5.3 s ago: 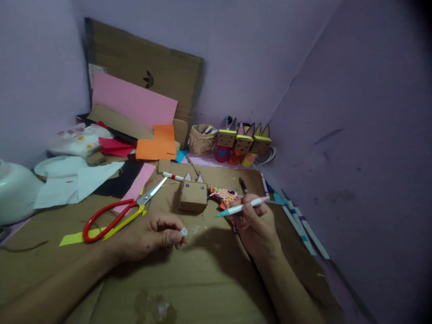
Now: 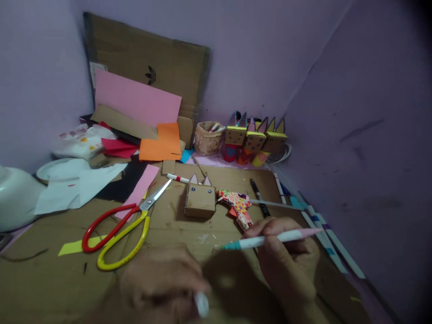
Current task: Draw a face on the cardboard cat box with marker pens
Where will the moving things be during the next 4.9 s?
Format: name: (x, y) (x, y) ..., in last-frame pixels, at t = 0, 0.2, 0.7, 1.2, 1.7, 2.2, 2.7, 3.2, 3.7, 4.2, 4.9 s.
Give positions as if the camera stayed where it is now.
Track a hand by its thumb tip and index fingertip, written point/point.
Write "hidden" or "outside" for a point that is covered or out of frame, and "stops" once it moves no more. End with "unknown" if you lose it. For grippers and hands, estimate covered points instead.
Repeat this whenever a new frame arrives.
white marker with teal and pink tips: (271, 239) (271, 248) (281, 268) (258, 271) (233, 244) (226, 239) (230, 236) (258, 219) (274, 213) (275, 209) (277, 214)
small white marker cap: (202, 304) (196, 254) (197, 258) (196, 260) (192, 250) (191, 246) (195, 246) (220, 211) (242, 193) (241, 191) (241, 196)
white tissue: (77, 187) (77, 187) (77, 187) (77, 187) (77, 187) (77, 187) (77, 187) (77, 187) (94, 180) (89, 173) (178, 285)
left hand: (204, 309)/(211, 312) (196, 253)/(203, 259) (197, 254)/(208, 258) (194, 262)/(204, 266) (193, 251)/(199, 259) (193, 245)/(197, 254) (196, 251)/(201, 249) (165, 202)/(164, 199) (77, 192)/(88, 178) (80, 179)/(76, 191) outside
right hand: (268, 238)/(263, 237) (263, 245)/(263, 243) (260, 264)/(265, 267) (233, 274)/(239, 274) (218, 248)/(226, 243) (214, 241)/(222, 239) (221, 236)/(226, 236) (259, 216)/(255, 211) (268, 208)/(265, 201) (273, 205)/(268, 201) (272, 206)/(266, 202)

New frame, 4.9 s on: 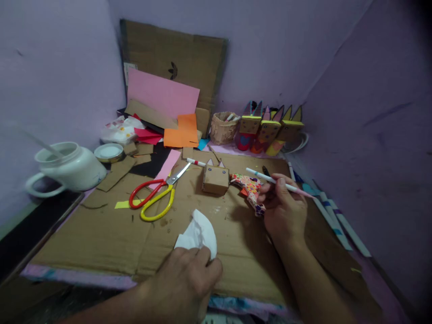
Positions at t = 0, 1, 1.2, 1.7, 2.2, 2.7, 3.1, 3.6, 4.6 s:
white marker with teal and pink tips: (281, 184) (274, 185) (273, 187) (277, 183) (269, 181) (249, 193) (244, 199) stops
small white marker cap: (250, 171) (244, 174) (242, 176) (245, 175) (241, 179) (220, 194) (219, 205) stops
white tissue: (198, 237) (197, 231) (139, 213) (124, 195) stops
left hand: (200, 283)/(210, 283) (202, 269)/(206, 271) (151, 237)/(160, 237) (162, 162)/(167, 145) (209, 189)/(203, 159) (215, 194)/(223, 199) (215, 203)/(220, 208) (216, 203)/(217, 211) (213, 204)/(214, 215)
right hand: (276, 177)/(273, 176) (270, 180)/(265, 180) (269, 181)/(263, 181) (282, 176)/(268, 178) (281, 173)/(259, 177) (243, 189)/(237, 192) (233, 192)/(231, 203) (236, 194)/(234, 205) (231, 195)/(232, 206)

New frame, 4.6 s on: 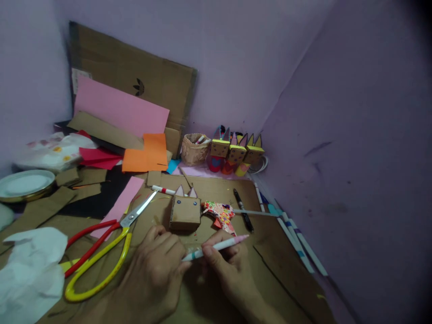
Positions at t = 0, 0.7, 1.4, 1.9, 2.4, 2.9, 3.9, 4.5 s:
white marker with teal and pink tips: (217, 247) (217, 243) (233, 237) (234, 230) (235, 229) (241, 228) (234, 241) (233, 223)
small white marker cap: (188, 257) (188, 254) (189, 254) (181, 250) (185, 256) (130, 187) (211, 183) (207, 188)
left hand: (182, 254)/(183, 271) (188, 264)/(191, 246) (188, 249)/(176, 274) (185, 251)/(187, 264) (182, 253)/(184, 264) (132, 190)/(131, 190) (213, 186)/(209, 184) (180, 198)/(176, 200)
right hand: (203, 245)/(206, 254) (210, 244)/(207, 246) (217, 241)/(222, 238) (226, 230)/(227, 228) (226, 228)/(226, 228) (231, 225)/(229, 227) (215, 245)/(221, 241) (225, 218)/(221, 225)

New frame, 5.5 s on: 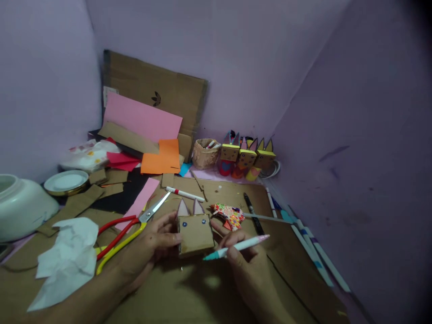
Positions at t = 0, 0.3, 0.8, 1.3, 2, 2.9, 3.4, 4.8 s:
white marker with teal and pink tips: (236, 248) (249, 236) (251, 250) (252, 257) (246, 261) (244, 261) (244, 258) (249, 245)
left hand: (187, 233)/(187, 214) (189, 234)/(190, 216) (189, 239)/(190, 218) (189, 242)/(192, 218) (190, 245)/(193, 219) (190, 243)/(192, 219) (189, 244)/(193, 219) (188, 232)/(187, 213)
right hand: (226, 248)/(224, 249) (237, 231)/(235, 236) (231, 245)/(227, 254) (230, 248)/(228, 257) (222, 254)/(221, 260) (220, 255)/(220, 263) (221, 251)/(220, 259) (232, 235)/(231, 250)

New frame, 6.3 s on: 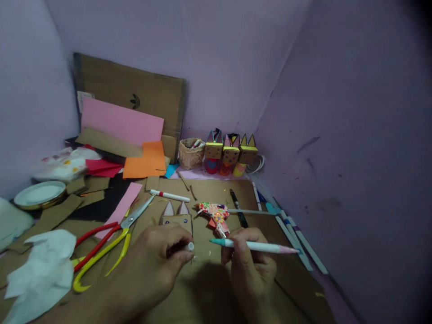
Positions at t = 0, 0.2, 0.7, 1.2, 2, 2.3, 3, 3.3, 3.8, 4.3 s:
white marker with teal and pink tips: (254, 247) (236, 261) (222, 254) (216, 254) (223, 267) (231, 265) (211, 300) (212, 301) (217, 298) (215, 297)
small white marker cap: (190, 247) (183, 262) (183, 267) (182, 269) (177, 300) (171, 267) (169, 260) (170, 264) (173, 271) (173, 272)
left hand: (192, 249)/(192, 257) (187, 264)/(187, 270) (187, 266)/(192, 278) (192, 267)/(196, 271) (182, 298)/(186, 308) (175, 265)/(183, 266) (164, 256)/(178, 257) (162, 258)/(180, 256) (155, 275)/(182, 264) (157, 270)/(181, 263)
right hand: (239, 238)/(232, 246) (215, 256)/(213, 265) (203, 255)/(206, 263) (199, 257)/(202, 259) (214, 272)/(208, 273) (230, 239)/(224, 282) (197, 277)/outside (195, 276)/outside (198, 272)/(222, 314) (199, 270)/(222, 313)

